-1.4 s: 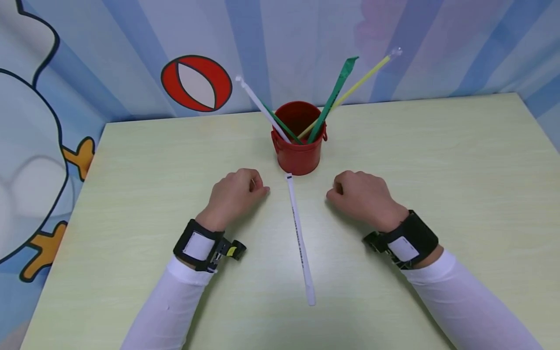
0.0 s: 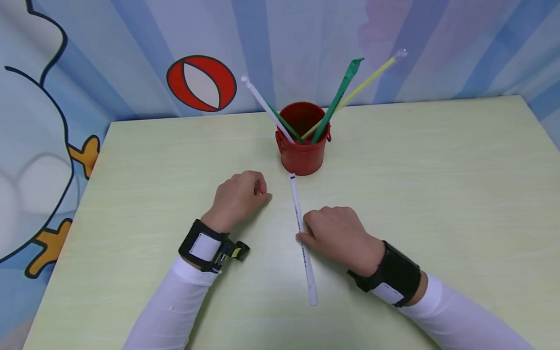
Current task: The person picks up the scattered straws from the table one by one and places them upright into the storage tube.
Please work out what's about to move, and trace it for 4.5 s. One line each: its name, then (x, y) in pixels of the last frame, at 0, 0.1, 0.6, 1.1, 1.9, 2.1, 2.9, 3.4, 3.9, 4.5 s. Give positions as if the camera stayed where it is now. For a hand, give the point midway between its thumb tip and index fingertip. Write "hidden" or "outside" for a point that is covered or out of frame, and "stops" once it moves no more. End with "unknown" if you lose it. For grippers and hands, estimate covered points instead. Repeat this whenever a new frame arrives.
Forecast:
white paper-wrapped straw with black print: (303, 239) (304, 239) (308, 238) (308, 239) (302, 232) (301, 226) (311, 177) (320, 142) (333, 101) (332, 74)
right hand: (306, 232) (307, 231) (309, 232) (311, 234) (309, 230) (308, 225) (315, 185) (321, 157) (332, 121) (330, 95)

